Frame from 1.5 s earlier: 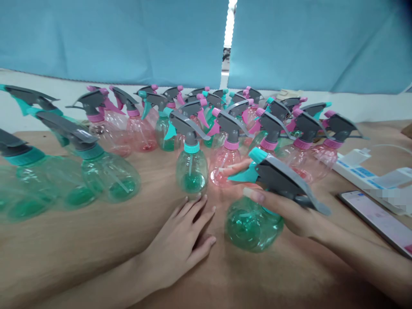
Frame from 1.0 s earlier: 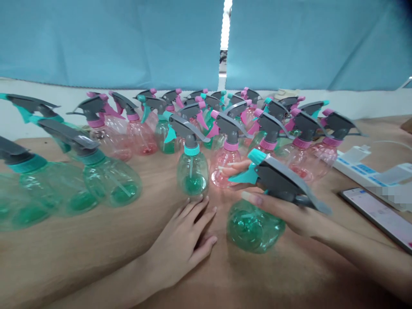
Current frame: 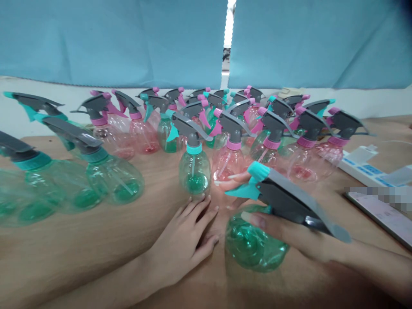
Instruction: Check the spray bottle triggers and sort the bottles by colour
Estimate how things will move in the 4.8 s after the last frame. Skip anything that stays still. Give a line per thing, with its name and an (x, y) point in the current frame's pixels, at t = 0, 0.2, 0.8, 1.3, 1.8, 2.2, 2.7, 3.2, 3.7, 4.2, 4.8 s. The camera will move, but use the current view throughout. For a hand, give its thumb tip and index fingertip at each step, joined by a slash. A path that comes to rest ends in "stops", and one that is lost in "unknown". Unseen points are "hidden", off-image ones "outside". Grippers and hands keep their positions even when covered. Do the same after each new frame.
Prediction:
green spray bottle with grey and teal trigger: (266, 221) (265, 222) (269, 227) (268, 226) (268, 226) (268, 226) (268, 226) (268, 228) (272, 228) (271, 224) (270, 225)
right hand: (244, 216)/(222, 189) (242, 214)/(229, 202) (249, 215)/(245, 216) (251, 215)/(240, 210) (247, 216)/(223, 199) (248, 217)/(239, 225) (250, 215)/(241, 227) (259, 220)/(227, 216) (271, 224)/(238, 215) (250, 213)/(228, 208) (246, 213)/(226, 187)

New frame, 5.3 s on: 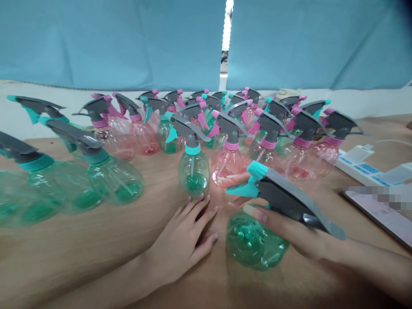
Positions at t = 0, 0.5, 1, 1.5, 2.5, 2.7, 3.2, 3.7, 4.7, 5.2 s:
green spray bottle with grey and teal trigger: (265, 221) (265, 221) (265, 221) (264, 221) (263, 223) (263, 223) (252, 224) (161, 199) (153, 169) (152, 165)
left hand: (213, 234)/(218, 210) (213, 235)/(218, 209) (214, 235)/(217, 208) (213, 235)/(217, 209) (215, 231)/(218, 208) (215, 231)/(218, 208) (205, 243)/(209, 219) (152, 266)/(164, 244) (167, 273)/(178, 247) (163, 270)/(176, 247)
right hand: (243, 211)/(222, 184) (245, 212)/(224, 188) (245, 208)/(239, 218) (244, 205)/(249, 209) (249, 240)/(256, 213) (257, 249)/(251, 203) (248, 245)/(254, 222) (150, 220)/(163, 182) (142, 183)/(162, 148) (196, 188)/(201, 178)

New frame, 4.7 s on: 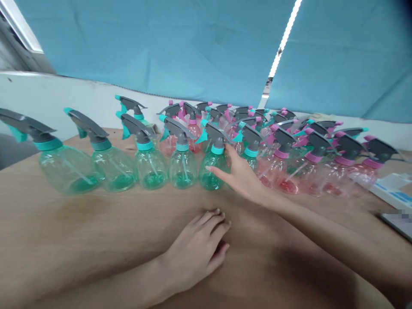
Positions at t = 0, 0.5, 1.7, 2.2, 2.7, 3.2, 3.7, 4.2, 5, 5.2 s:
green spray bottle with grey and teal trigger: (250, 157) (250, 157) (258, 178) (313, 219) (322, 213) (335, 197) (327, 196) (331, 192) stops
left hand: (225, 244)/(232, 227) (222, 241)/(231, 226) (233, 222)/(229, 193) (310, 253)/(300, 194) (314, 254)/(299, 197) (258, 224)/(261, 199) (259, 226)/(258, 202) (260, 226)/(257, 203) unknown
right hand: (210, 168)/(222, 144) (262, 176)/(262, 171) (249, 191)/(264, 179) (315, 214)/(304, 183) (322, 190)/(338, 193) (323, 176)/(326, 190) (318, 179)/(304, 188) (318, 180)/(296, 175) (310, 182)/(320, 184) (310, 183)/(317, 186)

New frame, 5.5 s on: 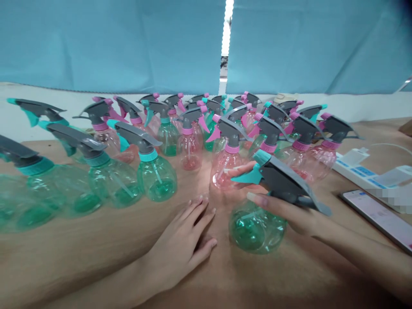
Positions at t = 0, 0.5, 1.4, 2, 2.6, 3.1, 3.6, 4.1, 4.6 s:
right hand: (247, 197)/(249, 209) (253, 195)/(245, 197) (247, 192)/(230, 181) (248, 196)/(243, 200) (248, 195)/(251, 199) (243, 197)/(245, 204) unknown

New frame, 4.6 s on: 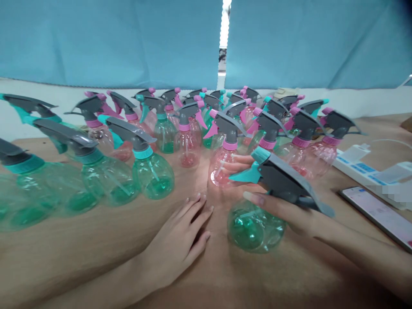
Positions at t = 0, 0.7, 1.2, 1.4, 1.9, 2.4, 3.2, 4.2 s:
right hand: (241, 201)/(243, 203) (243, 196)/(235, 200) (244, 196)/(252, 217) (244, 192)/(245, 206) (246, 200)/(245, 198) (245, 192)/(233, 169) (248, 192)/(232, 168) (246, 198)/(244, 198)

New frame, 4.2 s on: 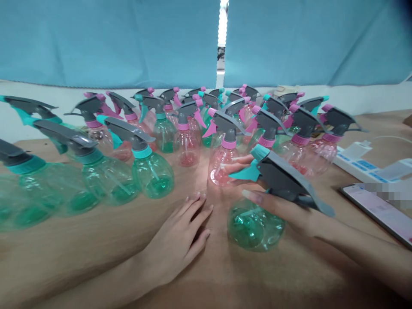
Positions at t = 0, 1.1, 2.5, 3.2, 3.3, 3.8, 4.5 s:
green spray bottle with grey and teal trigger: (262, 207) (266, 208) (257, 203) (189, 167) (187, 165) (188, 160) (188, 160)
left hand: (209, 229)/(214, 208) (209, 230)/(214, 208) (200, 237)/(206, 214) (163, 246)/(173, 221) (164, 245)/(174, 221) (170, 242)/(179, 219) (196, 252)/(212, 236)
right hand: (244, 196)/(242, 196) (257, 196)/(256, 194) (256, 226)/(261, 184) (183, 184)/(194, 156) (182, 181)/(194, 153) (190, 180)/(198, 149) (218, 160)/(231, 139)

